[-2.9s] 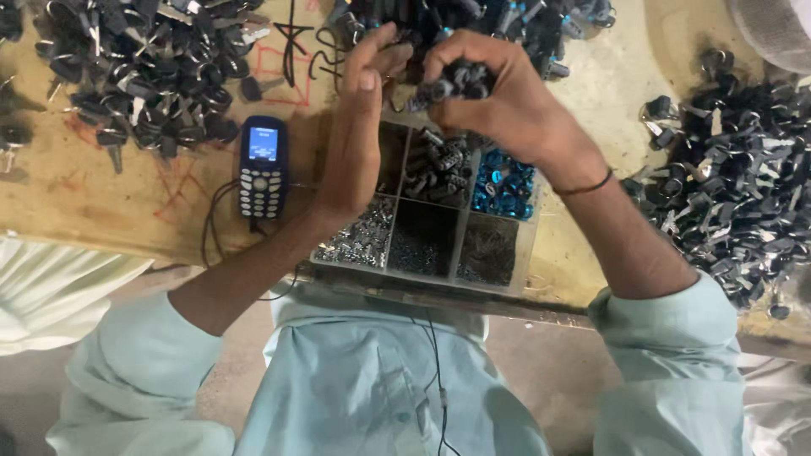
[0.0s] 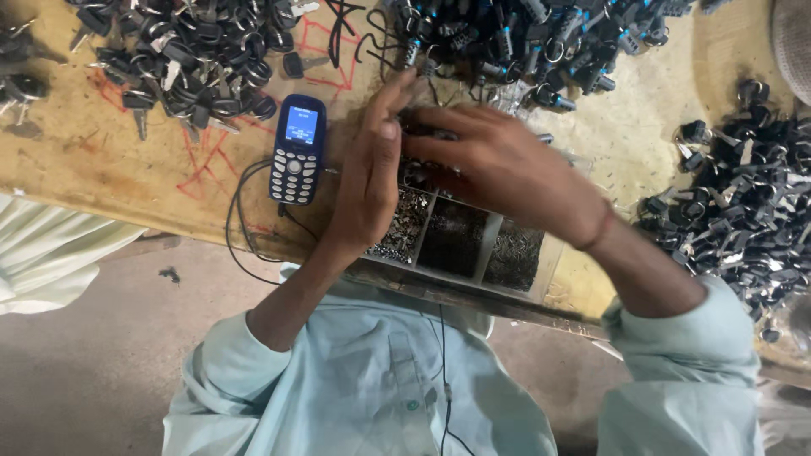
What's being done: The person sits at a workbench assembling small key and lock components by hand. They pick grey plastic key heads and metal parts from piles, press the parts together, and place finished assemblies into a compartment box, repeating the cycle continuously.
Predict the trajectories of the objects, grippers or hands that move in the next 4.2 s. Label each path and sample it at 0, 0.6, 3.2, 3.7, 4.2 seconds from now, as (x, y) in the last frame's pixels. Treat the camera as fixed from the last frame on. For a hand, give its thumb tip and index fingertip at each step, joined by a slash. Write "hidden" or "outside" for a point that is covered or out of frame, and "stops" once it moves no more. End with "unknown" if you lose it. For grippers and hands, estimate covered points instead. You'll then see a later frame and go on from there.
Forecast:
handful of grey lock cylinders: (424, 137) (482, 164) hidden hidden hidden
left hand: (389, 126)/(406, 75) (463, 191)/(453, 112) (462, 81)/(470, 64) (456, 76)/(459, 75) (430, 129)/(418, 113)

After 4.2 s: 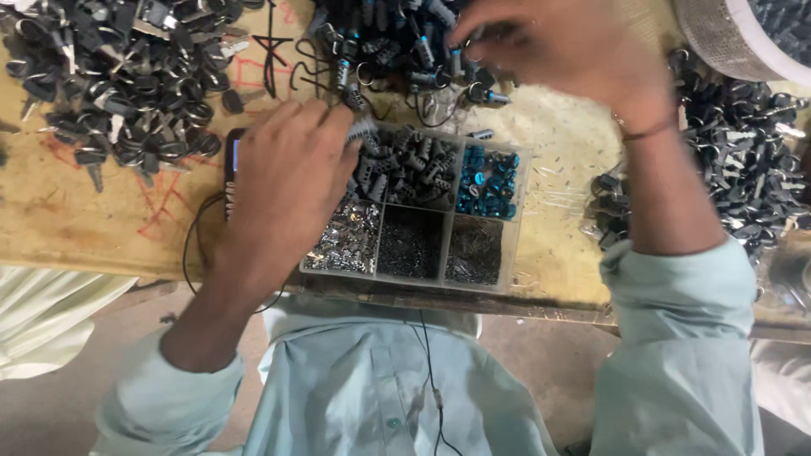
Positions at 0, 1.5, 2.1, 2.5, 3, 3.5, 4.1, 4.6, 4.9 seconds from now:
handful of grey lock cylinders: hidden hidden (755, 22) (417, 145) (419, 157) (419, 157) hidden hidden hidden
left hand: (355, 145)/(340, 132) (391, 262)/(388, 227) (366, 216)/(349, 161) (398, 152)/(397, 103) (401, 172)/(408, 125) (376, 223)/(369, 157) (370, 211)/(364, 155) (365, 213)/(362, 159) (358, 211)/(360, 163)

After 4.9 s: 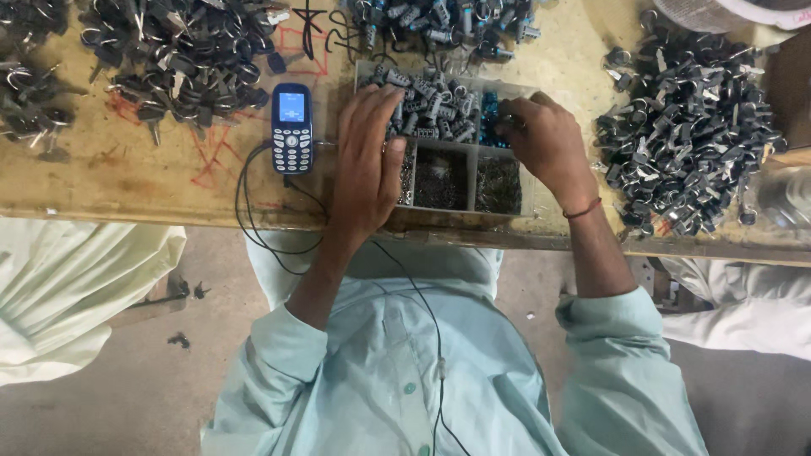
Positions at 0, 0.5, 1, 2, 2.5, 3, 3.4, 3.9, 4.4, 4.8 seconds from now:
tiny metal lock part: hidden hidden hidden hidden (423, 201) (454, 211) (455, 209) (448, 201) (462, 202) (467, 214)
left hand: (396, 136)/(397, 93) (386, 140)/(391, 100) (385, 139)/(389, 103) (376, 193)/(371, 186) (418, 209)/(414, 198) (443, 207)/(450, 193) (446, 213)/(446, 205) (443, 206)/(443, 200) (455, 203)/(460, 201) (454, 212)/(461, 211)
right hand: (507, 122)/(503, 110) (516, 103)/(515, 93) (518, 97)/(510, 83) (441, 203)/(445, 192) (462, 203)/(463, 203) (464, 215)/(460, 216) (460, 203)/(462, 190) (494, 209)/(501, 198) (469, 209)/(477, 196) (473, 222)/(478, 213)

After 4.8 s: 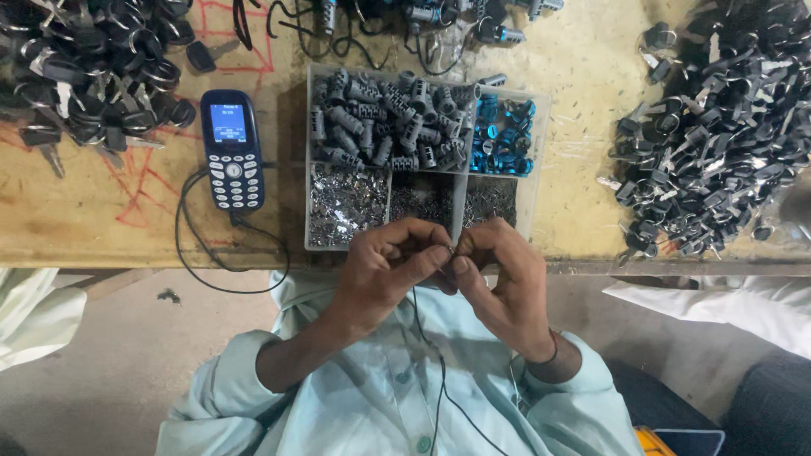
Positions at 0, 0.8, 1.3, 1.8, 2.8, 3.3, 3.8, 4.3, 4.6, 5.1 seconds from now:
grey lock cylinder: hidden hidden (453, 226) (442, 241) (438, 250) (454, 240) (444, 237) (434, 234) (444, 244) (439, 247)
shiny blue lock cap: hidden hidden hidden hidden (524, 137) (464, 241) (453, 238) (442, 234) (453, 245) (448, 248)
black-headed key: hidden hidden hidden hidden hidden (624, 191) (624, 191) (678, 133) (537, 234) (498, 252)
tiny metal lock part: (452, 251) (432, 251) (442, 235) hidden hidden hidden hidden hidden hidden hidden
left hand: (437, 251)/(446, 244) (426, 254)/(433, 250) (434, 239)/(438, 238) (432, 254)/(425, 255) (434, 256)/(439, 243) (439, 261)/(448, 248) (429, 267)/(440, 238) (434, 237)/(451, 219) (439, 250)/(459, 228) (422, 261)/(453, 227)
right hand: (459, 260)/(465, 250) (486, 114)/(491, 92) (454, 235)/(449, 209) (464, 242)/(449, 231) (507, 132)/(511, 121) (480, 243)/(470, 230) (440, 254)/(449, 229) (683, 145)/(674, 137) (547, 229)/(559, 210) (500, 247)/(507, 229)

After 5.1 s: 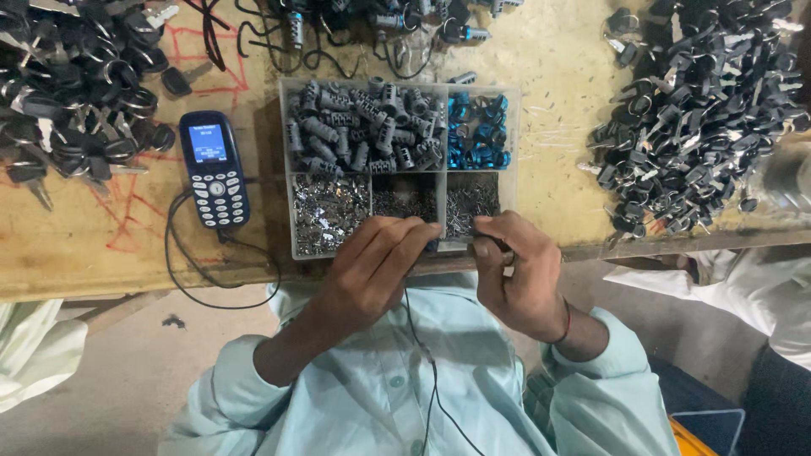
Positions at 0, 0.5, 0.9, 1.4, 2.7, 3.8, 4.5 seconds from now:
grey lock cylinder: (424, 244) hidden hidden hidden (533, 145) stops
shiny blue lock cap: (433, 244) hidden hidden hidden (533, 162) stops
black-headed key: (484, 244) (458, 230) (472, 210) (463, 211) (530, 185) stops
tiny metal lock part: hidden hidden hidden hidden hidden (359, 201) (367, 219)
left hand: (408, 259)/(433, 222) (422, 259)/(441, 218) (434, 246)/(449, 210) (422, 246)/(438, 204) (361, 216)/(355, 200) (358, 205)/(354, 194) (372, 217)/(357, 204)
right hand: (487, 240)/(491, 221) (468, 234)/(453, 196) (476, 207)/(462, 173) (473, 218)/(456, 182) (420, 207)/(419, 196) (421, 198)/(422, 189) (433, 210)/(437, 209)

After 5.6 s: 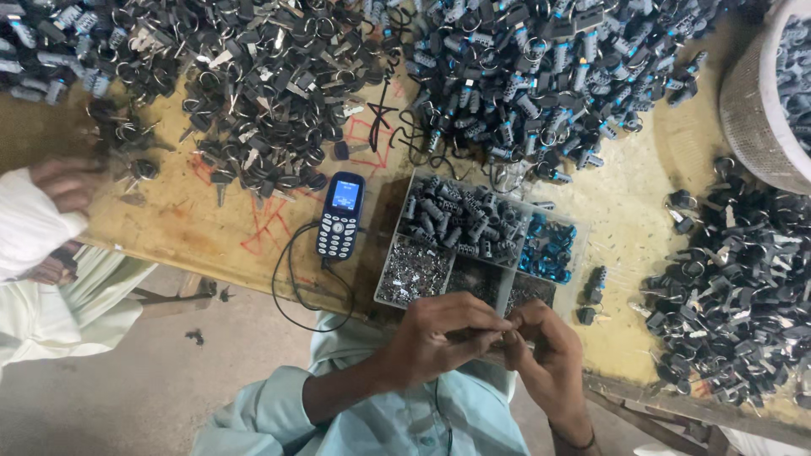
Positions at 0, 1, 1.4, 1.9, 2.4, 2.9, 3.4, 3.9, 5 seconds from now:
tiny metal lock part: (509, 331) (509, 313) (490, 315) (494, 317) (497, 325) (500, 316) (495, 324) (498, 330) (488, 344)
left hand: (490, 339)/(504, 323) (489, 321)/(499, 308) (485, 320)/(488, 313) (487, 323)/(490, 319) (491, 332)/(494, 326) (494, 318)/(499, 313) (488, 329)/(495, 324) (488, 330)/(492, 328) (479, 347)/(484, 343)
right hand: (510, 334)/(515, 329) (511, 316)/(515, 307) (520, 315)/(521, 303) (527, 321)/(532, 306) (531, 316)/(532, 307) (504, 332)/(512, 321) (508, 336)/(511, 327) (501, 342)/(508, 331) (494, 356)/(504, 334)

